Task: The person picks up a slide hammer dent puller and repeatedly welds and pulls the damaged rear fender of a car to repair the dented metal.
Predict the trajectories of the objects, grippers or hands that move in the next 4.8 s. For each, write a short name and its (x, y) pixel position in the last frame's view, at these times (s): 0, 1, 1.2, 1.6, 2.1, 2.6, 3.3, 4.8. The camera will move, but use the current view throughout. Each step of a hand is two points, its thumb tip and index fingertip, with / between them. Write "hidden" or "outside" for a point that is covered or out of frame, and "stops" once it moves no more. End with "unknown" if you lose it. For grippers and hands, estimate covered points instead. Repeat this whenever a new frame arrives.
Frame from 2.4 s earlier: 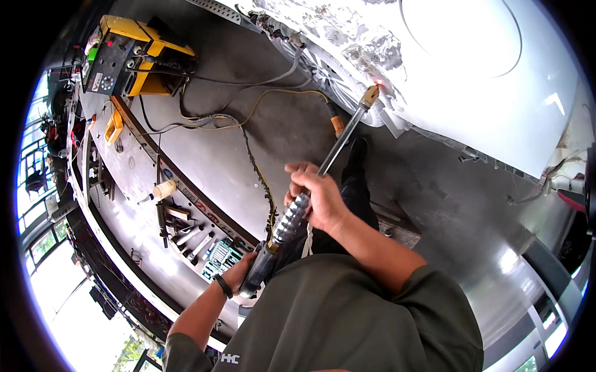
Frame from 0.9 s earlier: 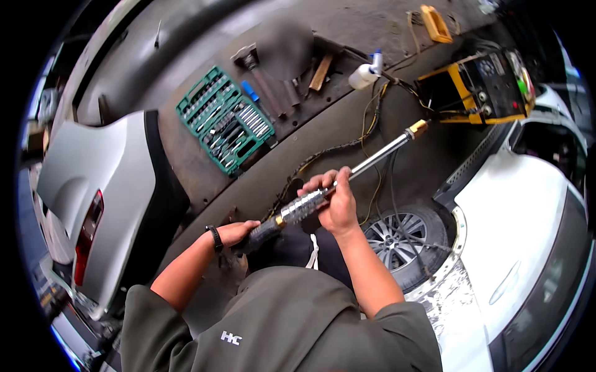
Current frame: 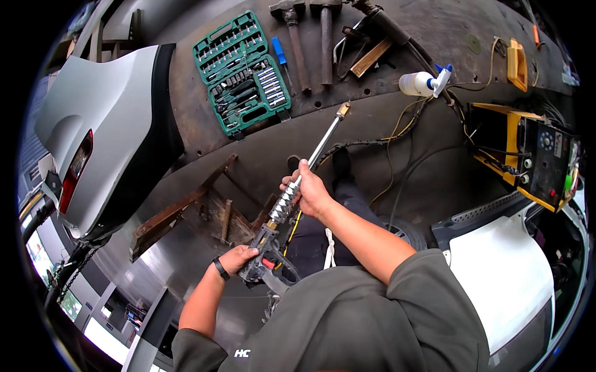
slide hammer dent puller: (296, 186) (301, 216) (298, 196) (321, 178) (393, 227) (314, 280) stops
left hand: (257, 250)/(264, 259) (274, 264)/(287, 271) (276, 265)/(287, 272) (252, 236)/(275, 244) (306, 166)/(304, 166) (300, 213)/(284, 209) (293, 216)/(276, 213) (289, 223)/(267, 223)
right hand: (304, 159)/(294, 177) (305, 188)/(299, 200) (299, 172)/(290, 191) (323, 157)/(321, 186) (431, 274)/(404, 287) (329, 306)/(322, 303) (333, 300)/(326, 299) (334, 304)/(332, 300)

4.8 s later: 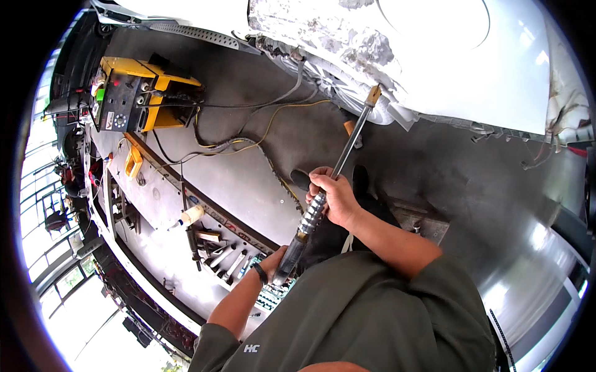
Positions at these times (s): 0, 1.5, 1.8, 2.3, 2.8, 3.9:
slide hammer dent puller: (328, 186) (331, 183) (334, 183) (333, 181) (329, 203) (335, 175)
left hand: (288, 246)/(298, 259) (293, 239)/(302, 249) (297, 240)/(304, 248) (293, 239)/(302, 252) (289, 248)/(296, 262) (293, 234)/(302, 246)
right hand: (314, 173)/(314, 176) (311, 175)/(312, 178) (314, 174)/(314, 178) (318, 163)/(318, 166) (308, 196)/(309, 198) (352, 107)/(346, 111)

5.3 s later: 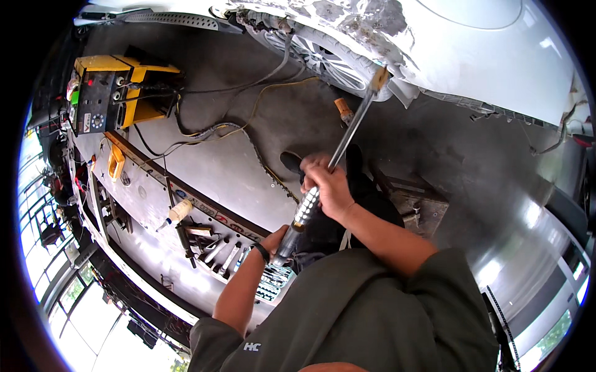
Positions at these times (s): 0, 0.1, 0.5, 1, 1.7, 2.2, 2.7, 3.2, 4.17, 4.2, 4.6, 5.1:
slide hammer dent puller: (328, 171) (328, 181) (328, 157) (326, 154) (324, 172) (332, 162) (330, 156) (329, 159) (328, 156) (328, 155) (325, 182) (334, 160)
left hand: (287, 223)/(298, 237) (286, 231)/(295, 241) (291, 222)/(301, 228) (287, 220)/(297, 230) (281, 225)/(292, 234) (289, 219)/(298, 225) (284, 216)/(295, 231) (282, 217)/(295, 233) (282, 215)/(293, 226) (281, 216)/(292, 226) (282, 235)/(293, 243) (292, 226)/(300, 232)
right hand: (306, 169)/(305, 167) (305, 178)/(303, 179) (305, 157)/(304, 158) (311, 132)/(308, 132) (302, 166)/(301, 168) (311, 158)/(309, 160) (339, 99)/(344, 109) (310, 157)/(311, 159) (341, 104)/(336, 108) (338, 108)/(336, 112) (305, 183)/(305, 187) (310, 159)/(316, 163)

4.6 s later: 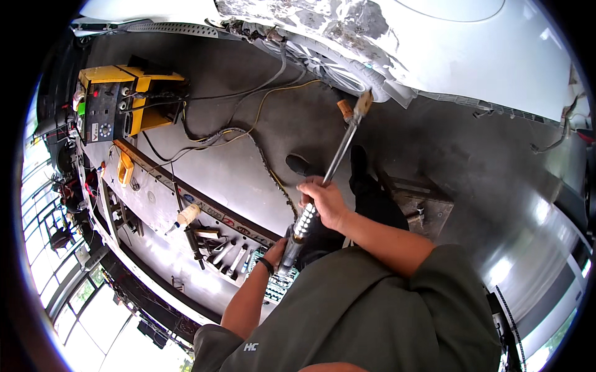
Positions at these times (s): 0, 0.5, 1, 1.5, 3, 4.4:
slide hammer dent puller: (324, 185) (331, 164) (330, 162) (330, 166) (330, 164) (352, 175)
left hand: (285, 237)/(297, 244) (294, 229)/(303, 234) (290, 225)/(300, 236) (294, 230)/(305, 233) (277, 232)/(270, 227) (303, 231)/(301, 237)
right hand: (301, 188)/(302, 191) (304, 165)/(310, 168) (320, 138)/(323, 149) (305, 170)/(303, 171) (321, 136)/(317, 138) (332, 160)/(336, 173)

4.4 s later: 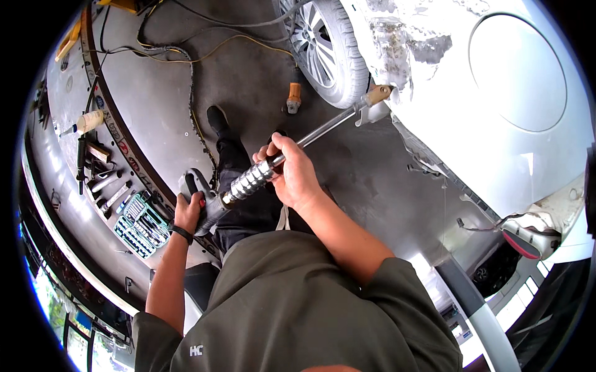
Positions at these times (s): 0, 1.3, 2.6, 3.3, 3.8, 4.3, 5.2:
slide hammer dent puller: (281, 158) (247, 160) (265, 136) (256, 136) (260, 133) stops
left hand: (198, 192)/(192, 197) (169, 177)/(169, 183) (177, 173)/(186, 185) (174, 176)/(183, 183) (179, 176)/(187, 184) (182, 181)/(189, 186) (182, 182)/(189, 188)
right hand: (279, 134)/(275, 150) (245, 143)/(243, 145) (344, 77)/(331, 76) (247, 124)/(245, 126) stops

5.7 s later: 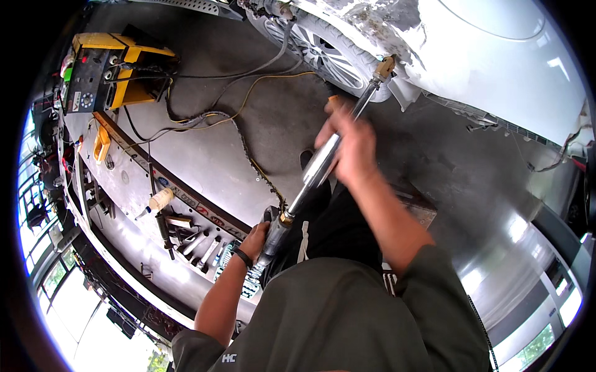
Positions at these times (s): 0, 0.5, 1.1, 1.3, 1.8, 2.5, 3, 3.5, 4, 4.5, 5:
slide hammer dent puller: (321, 164) (319, 167) (314, 166) (318, 165) (322, 168) (317, 182) (316, 164) (317, 165) (315, 165) (309, 180) (313, 167)
left hand: (264, 221)/(273, 225) (263, 222)/(272, 223) (264, 222)/(274, 223) (267, 221)/(278, 227) (266, 224)/(273, 225) (266, 229)/(274, 229) (267, 234)/(271, 227) (265, 226)/(276, 230) (263, 226)/(277, 237) (256, 239)/(269, 244) (258, 235)/(266, 232)
right hand: (335, 117)/(327, 117) (300, 160)/(299, 165) (298, 153)/(296, 155) (308, 137)/(311, 140) (303, 156)/(302, 159) (303, 166)/(301, 167) (297, 156)/(295, 158) (297, 156)/(296, 159) (303, 144)/(301, 144) (291, 173)/(286, 172) (295, 157)/(293, 159)

